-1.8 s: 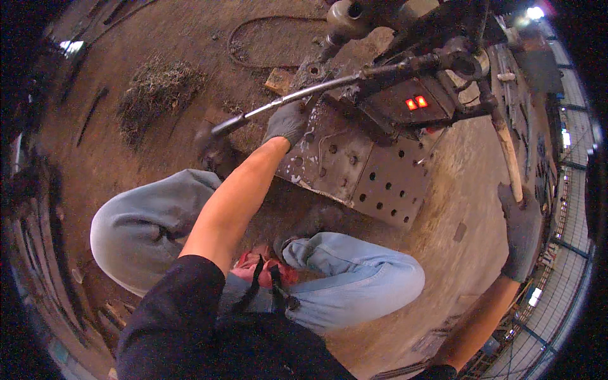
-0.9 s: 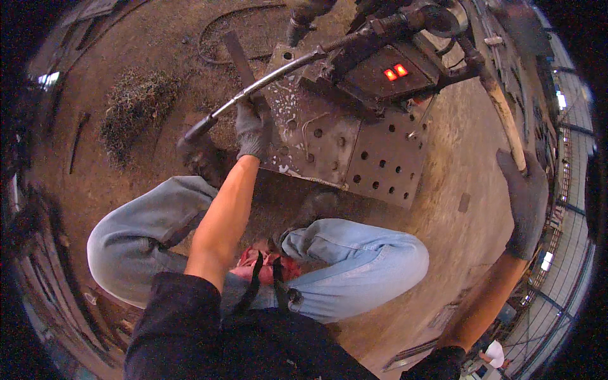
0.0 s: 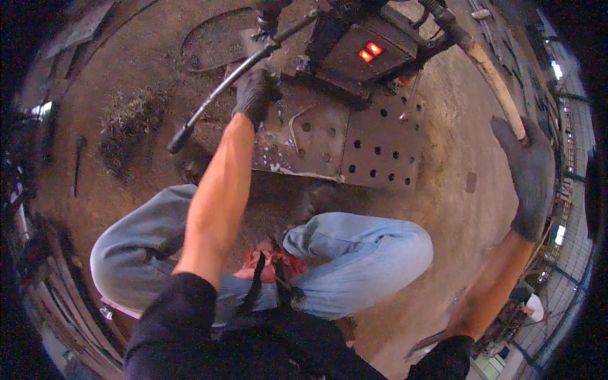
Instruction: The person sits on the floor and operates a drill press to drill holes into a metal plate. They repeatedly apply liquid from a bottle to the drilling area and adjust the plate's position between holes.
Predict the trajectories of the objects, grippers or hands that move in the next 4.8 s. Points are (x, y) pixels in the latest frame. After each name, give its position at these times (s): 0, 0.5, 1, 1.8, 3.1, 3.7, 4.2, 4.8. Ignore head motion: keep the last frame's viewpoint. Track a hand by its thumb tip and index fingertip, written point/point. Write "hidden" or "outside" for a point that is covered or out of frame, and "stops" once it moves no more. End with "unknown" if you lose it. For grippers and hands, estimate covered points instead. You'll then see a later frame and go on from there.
flat metal strip: (263, 78) (226, 83) (266, 95) (261, 91) (272, 158) stops
three-spoke drill press feed handle: (432, 8) (450, 21) (457, 30) (441, 9) (426, 4) outside outside (435, 4)
left hand: (252, 63)/(256, 69) (253, 74)/(255, 76) (270, 78)/(274, 83) (263, 89)/(252, 92) (183, 137)/(195, 137) (194, 117)/(197, 118) (229, 141)/(220, 125) (236, 136)/(229, 125)
right hand: (497, 119)/(513, 117) (499, 120)/(515, 118) (499, 119)/(513, 111) (501, 124)/(514, 124) (499, 90)/(519, 89) (509, 121)/(528, 128) (522, 115)/(541, 117) (527, 128)/(545, 134)

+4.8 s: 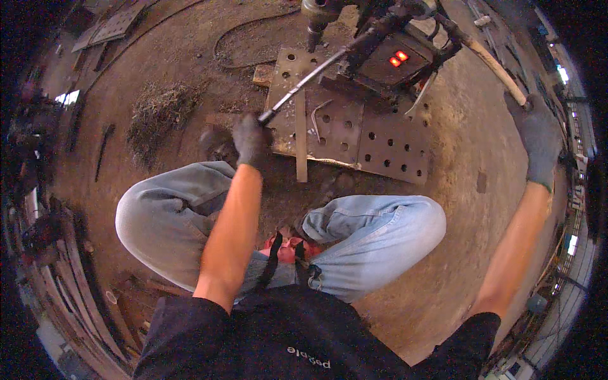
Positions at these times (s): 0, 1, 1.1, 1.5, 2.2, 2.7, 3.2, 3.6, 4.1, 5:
three-spoke drill press feed handle: (418, 7) (421, 4) outside (415, 5) (405, 1) outside (412, 4) (427, 10) (414, 5) (409, 5)
left hand: (262, 125)/(257, 115) (230, 36)/(244, 24) outside unknown
right hand: (508, 94)/(529, 101) (528, 79)/(543, 59) (523, 79)/(538, 52) (480, 40)/outside (564, 198)/(569, 173) (567, 199)/(582, 184) unknown

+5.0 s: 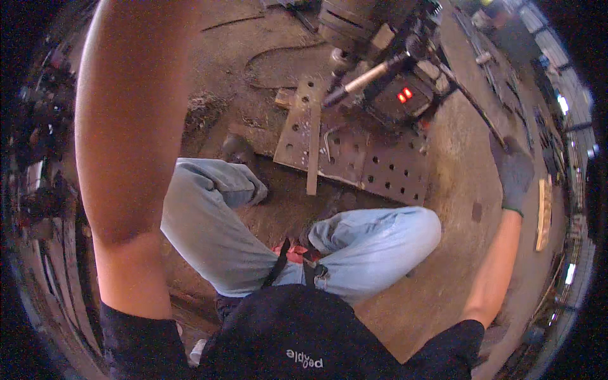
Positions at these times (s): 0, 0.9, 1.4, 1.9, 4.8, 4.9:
three-spoke drill press feed handle: (418, 46) (422, 50) (421, 46) (429, 45) (398, 33) (400, 37)
left hand: outside outside outside outside (190, 6)/outside (188, 4)/outside
right hand: (494, 139)/(509, 140) (511, 131)/(528, 128) (526, 96)/(543, 95) unknown

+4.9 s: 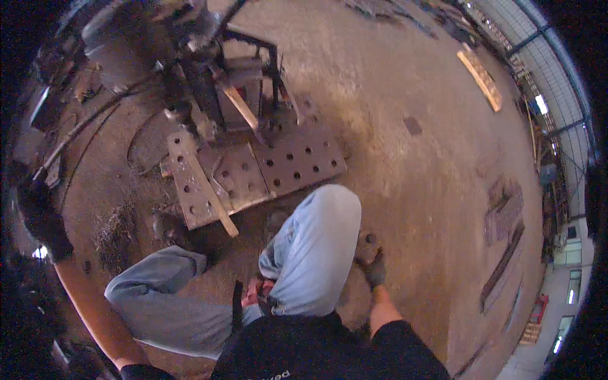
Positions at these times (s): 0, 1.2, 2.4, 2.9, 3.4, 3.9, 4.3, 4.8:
three-spoke drill press feed handle: (202, 46) (180, 50) (209, 44) (206, 43) stops
plastic squirt bottle: (368, 249) (269, 185) (231, 227) (228, 226) (229, 228) (221, 220) (226, 229) (229, 229)
left hand: (41, 184)/(41, 173) (50, 169)/(47, 168) (61, 178)/(52, 178) (62, 178)/(53, 178) (64, 176)/(54, 180) (63, 172)/(51, 177) (69, 177)/(58, 186) (71, 175)/(58, 191)
right hand: (378, 253)/(387, 246) (293, 152)/(285, 143) (214, 201)/(219, 210) (215, 204)/(218, 212) (212, 205)/(216, 213) (207, 218)/(215, 200) (210, 208)/(216, 213) (217, 207)/(222, 209)

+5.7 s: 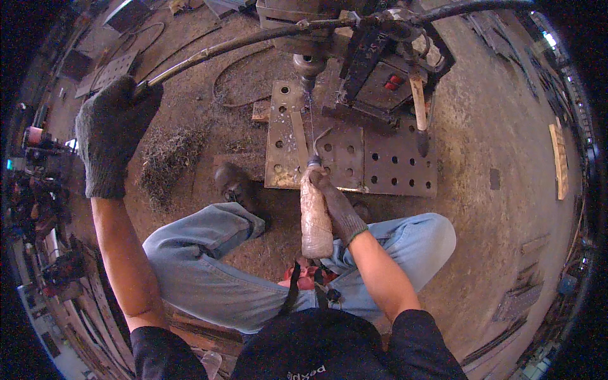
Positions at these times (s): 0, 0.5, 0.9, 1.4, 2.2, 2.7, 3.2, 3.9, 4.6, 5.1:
three-spoke drill press feed handle: (397, 22) (405, 26) (392, 28) (369, 28) (377, 27) (386, 28) (382, 27) (384, 27) (390, 27) (397, 27)
left hand: (157, 87)/(131, 99) (156, 88)/(136, 95) (160, 86)/(139, 92) (156, 87)/(137, 111) (157, 88)/(139, 109) (155, 91)/(141, 110) (153, 94)/(139, 114) (165, 84)/(153, 94) (166, 87)/(150, 96) (167, 88)/(150, 98)
right hand: (316, 174)/(305, 186) (294, 201)/(307, 178) (323, 172)/(311, 184) (307, 196)/(310, 181) (324, 178)/(322, 175) (318, 182)/(310, 182) (326, 171)/(318, 178) (315, 179)/(311, 181) (307, 189)/(317, 172) (317, 179)/(308, 184)

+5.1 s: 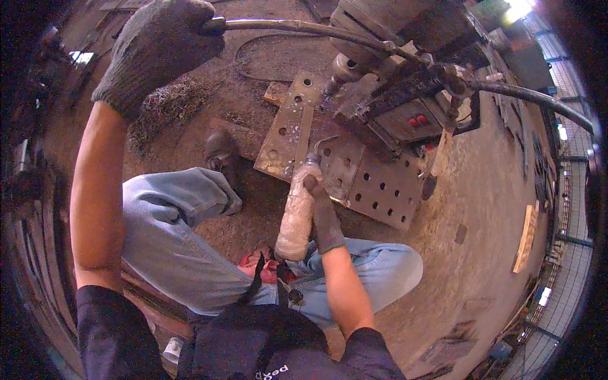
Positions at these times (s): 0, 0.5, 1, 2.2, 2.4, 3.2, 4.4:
left hand: (214, 27)/(190, 30) (215, 26)/(191, 30) (216, 29)/(192, 32) (213, 36)/(193, 34) (203, 38)/(187, 45) (214, 42)/(190, 46) (223, 46)/(192, 48)
right hand: (310, 178)/(297, 178) (324, 173)/(303, 176) (294, 191)/(304, 172) (289, 188)/(302, 172) (293, 184)/(296, 175) (287, 187)/(301, 172) (283, 191)/(295, 174)

